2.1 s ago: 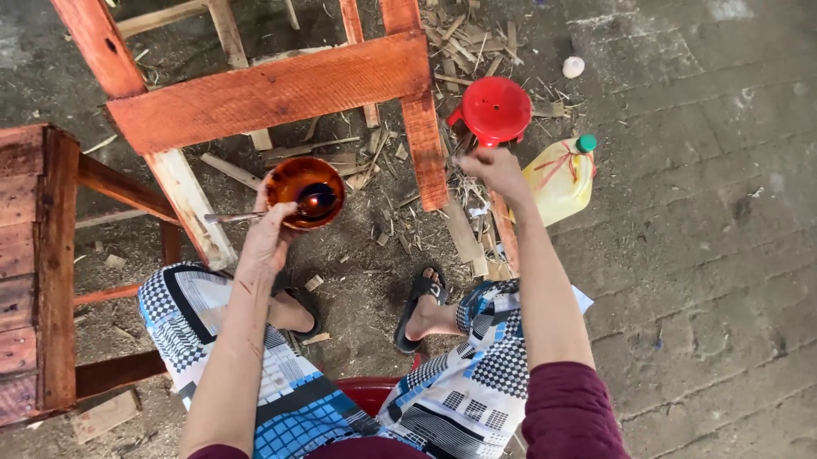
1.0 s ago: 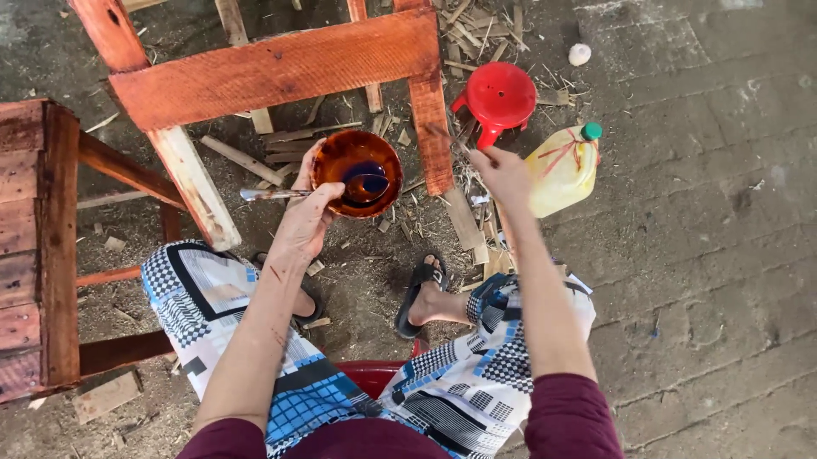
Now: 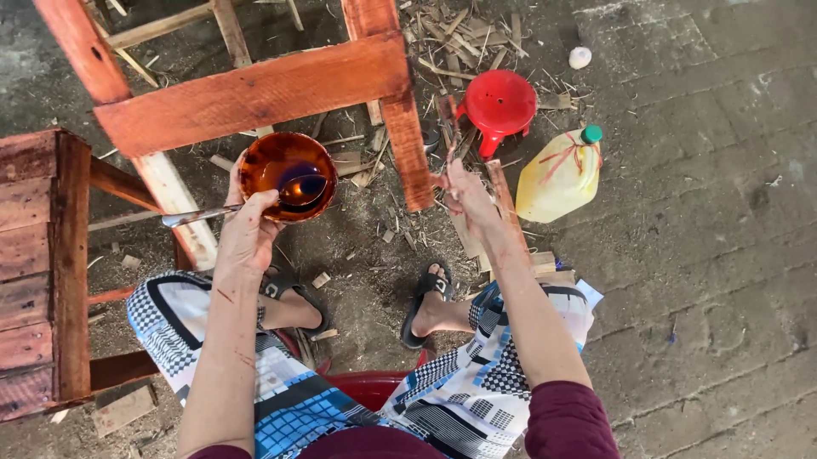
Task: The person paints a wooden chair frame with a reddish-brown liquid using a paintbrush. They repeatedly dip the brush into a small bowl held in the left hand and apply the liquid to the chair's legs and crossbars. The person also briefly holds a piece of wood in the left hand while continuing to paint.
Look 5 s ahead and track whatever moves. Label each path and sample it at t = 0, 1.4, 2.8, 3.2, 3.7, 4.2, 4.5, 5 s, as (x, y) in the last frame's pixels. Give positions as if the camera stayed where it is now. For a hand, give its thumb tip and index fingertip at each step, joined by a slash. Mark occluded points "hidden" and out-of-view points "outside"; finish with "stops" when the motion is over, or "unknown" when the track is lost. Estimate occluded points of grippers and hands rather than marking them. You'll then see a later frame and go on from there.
small orange-brown stained bowl: (287, 177) (362, 167) (374, 179) (379, 172) (351, 178) (332, 178) (314, 176) (314, 169)
metal spoon: (235, 208) (311, 192) (336, 195) (330, 188) (305, 196) (279, 201) (263, 202) (258, 196)
thin paintbrush: (453, 143) (432, 139) (431, 177) (443, 180) (434, 127) (439, 120) (428, 196) (426, 202)
left hand: (279, 191)/(252, 152) (352, 181)/(329, 134) (362, 188)/(349, 144) (368, 183)/(353, 142) (341, 189)/(321, 150) (320, 188)/(296, 146) (304, 189)/(279, 149) (304, 182)/(278, 141)
right hand: (451, 149)/(443, 187) (440, 162)/(431, 173) (452, 182)/(461, 202) (454, 194)/(458, 205) (440, 149)/(434, 171) (431, 157)/(425, 169) (418, 223)/(416, 233) (413, 229)/(410, 236)

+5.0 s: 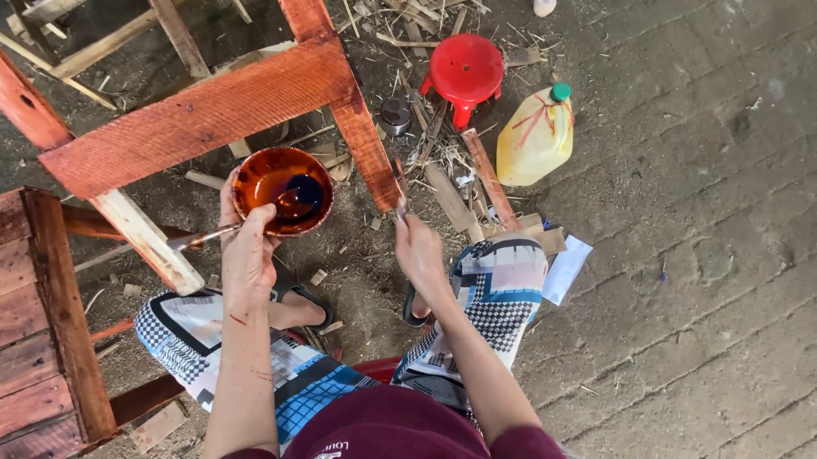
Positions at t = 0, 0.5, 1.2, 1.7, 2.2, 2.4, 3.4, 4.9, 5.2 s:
small orange-brown stained bowl: (282, 191) (281, 190) (275, 185) (252, 194) (257, 198) (254, 196) (254, 195) (244, 204) (236, 205)
metal spoon: (232, 228) (232, 225) (224, 223) (198, 240) (205, 242) (202, 240) (206, 239) (196, 249) (189, 251)
thin paintbrush: (401, 198) (409, 219) (406, 220) (410, 219) (372, 116) (379, 140) (387, 170) (404, 212) (396, 180)
left hand: (274, 206)/(241, 170) (273, 202)/(241, 167) (267, 198)/(233, 164) (246, 208)/(206, 173) (249, 214)/(213, 178) (246, 210)/(205, 172) (246, 210)/(209, 175) (236, 219)/(200, 189) (226, 220)/(186, 188)
right hand: (392, 227)/(392, 233) (395, 249)/(396, 253) (393, 246)/(390, 253) (399, 242)/(400, 247) (349, 145)/(352, 153) (365, 165)/(362, 178) (372, 201)/(373, 218) (392, 238)/(390, 243) (382, 206)/(385, 200)

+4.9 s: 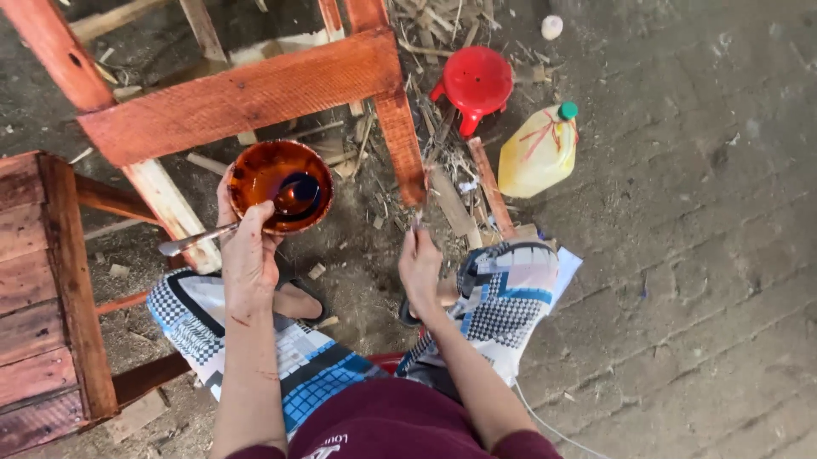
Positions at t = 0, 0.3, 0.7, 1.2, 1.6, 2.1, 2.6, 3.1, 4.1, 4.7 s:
small orange-brown stained bowl: (280, 187) (272, 187) (273, 189) (263, 189) (263, 194) (243, 208) (237, 196) (222, 190) (235, 196) (245, 203)
metal spoon: (229, 227) (222, 229) (225, 232) (216, 233) (216, 237) (198, 255) (195, 236) (183, 231) (196, 236) (205, 242)
thin paintbrush: (421, 210) (417, 179) (403, 165) (408, 174) (409, 155) (450, 90) (434, 92) (477, 78) (440, 147) (442, 108)
left hand: (271, 201)/(237, 168) (262, 201)/(224, 166) (263, 207)/(228, 172) (253, 205)/(218, 173) (254, 211)/(219, 178) (232, 224)/(189, 196) (229, 204)/(187, 183) (217, 201)/(177, 175) (225, 203)/(185, 182) (235, 216)/(194, 193)
right hand: (408, 234)/(404, 240) (401, 202)/(403, 197) (390, 189)/(394, 186) (393, 206)/(397, 209) (408, 183)/(416, 184) (474, 95)/(472, 89) (463, 90)/(458, 82) (504, 80)/(505, 75) (471, 134)/(475, 133) (454, 114)/(455, 116)

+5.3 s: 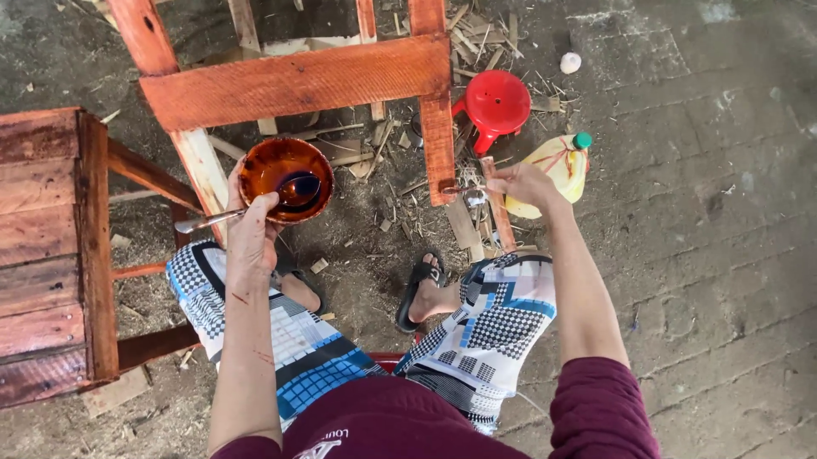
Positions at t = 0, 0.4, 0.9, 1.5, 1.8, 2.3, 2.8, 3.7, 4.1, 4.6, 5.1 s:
small orange-brown stained bowl: (285, 180) (287, 180) (291, 182) (295, 184) (294, 183) (293, 188) (279, 187) (281, 200) (305, 187) (308, 192) (309, 196)
metal spoon: (240, 212) (239, 212) (244, 213) (248, 216) (246, 217) (243, 220) (230, 224) (246, 231) (265, 211) (270, 213) (272, 216)
thin paintbrush: (475, 189) (475, 186) (473, 183) (474, 159) (469, 184) (480, 202) (499, 188) (456, 99) (461, 104) (451, 151) (463, 137)
left hand: (275, 195)/(248, 161) (277, 194)/(248, 159) (279, 195)/(253, 162) (285, 197)/(257, 160) (284, 196)/(256, 161) (282, 200)/(252, 165) (270, 197)/(230, 167) (273, 214)/(249, 180) (294, 201)/(283, 164) (297, 206)/(285, 171) (301, 208)/(288, 174)
right hand: (488, 186)/(487, 180) (482, 197)/(482, 190) (482, 184)/(479, 182) (483, 159)/(483, 155) (475, 185)/(475, 178) (490, 196)/(494, 192) (505, 182)/(511, 180) (469, 100)/(502, 113) (473, 107)/(509, 127) (460, 149)/(497, 168) (477, 133)/(496, 158)

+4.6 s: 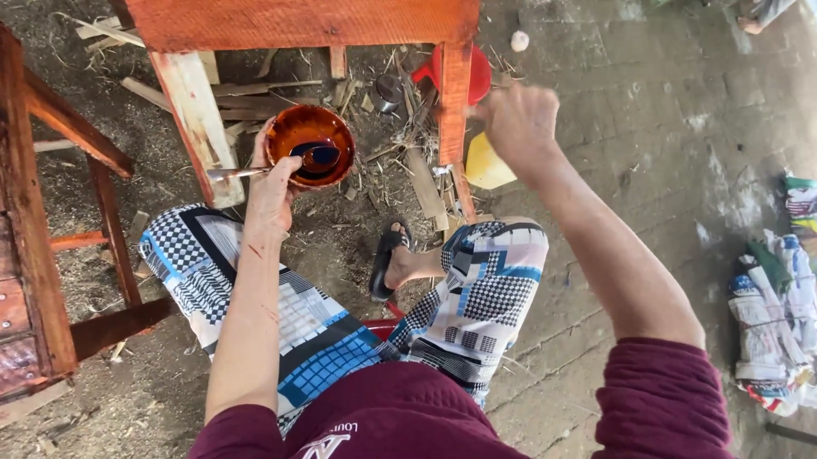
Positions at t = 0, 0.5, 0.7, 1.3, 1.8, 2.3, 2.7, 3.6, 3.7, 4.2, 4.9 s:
thin paintbrush: (463, 111) (475, 98) (464, 124) (468, 94) (464, 131) (467, 140) (468, 109) (470, 79) (468, 130) (472, 124) (462, 104)
right hand: (471, 109)/(511, 131) (486, 95)/(510, 120) (473, 123)/(507, 144) (479, 89)/(518, 115) (494, 119)/(516, 149) (496, 143)/(494, 149) (492, 105)/(507, 131) (503, 94)/(517, 100) (497, 131)/(498, 135) (480, 121)/(489, 126) (467, 116)/(461, 125)

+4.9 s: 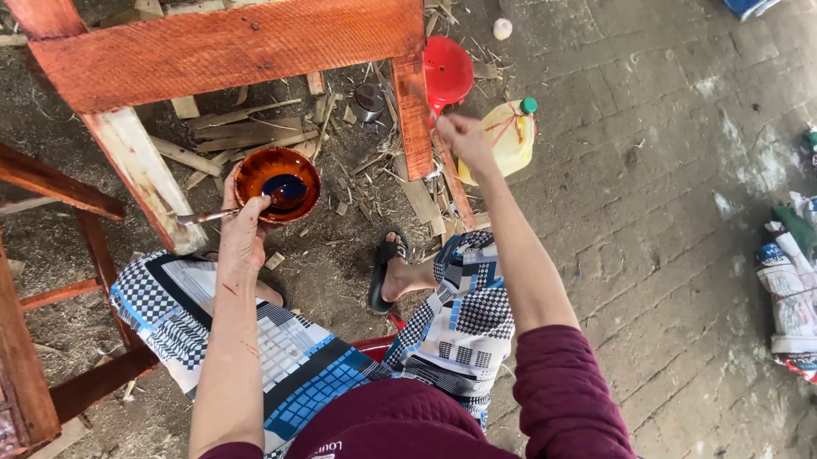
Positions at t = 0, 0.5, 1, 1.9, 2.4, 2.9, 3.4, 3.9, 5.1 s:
small orange-brown stained bowl: (277, 185) (269, 187) (270, 186) (278, 188) (279, 189) (280, 186) (280, 188) (285, 190) (290, 232)
metal spoon: (234, 212) (228, 215) (227, 215) (235, 215) (239, 214) (239, 211) (238, 216) (243, 216) (242, 268)
thin paintbrush: (429, 110) (446, 159) (442, 145) (439, 152) (441, 65) (462, 64) (446, 121) (440, 124) (431, 162)
left hand: (268, 198)/(244, 166) (262, 199)/(235, 169) (261, 197)/(234, 167) (269, 200)/(242, 169) (271, 202)/(247, 169) (272, 200)/(246, 163) (272, 201)/(246, 166) (277, 201)/(251, 167) (283, 249)/(255, 205)
right hand: (436, 121)/(432, 130) (454, 154)/(473, 156) (460, 139)/(458, 138) (457, 151)/(452, 141) (455, 61)/(454, 65) (477, 64)/(477, 72) (448, 117)/(446, 115) (441, 129)/(439, 122) (439, 166)/(439, 161)

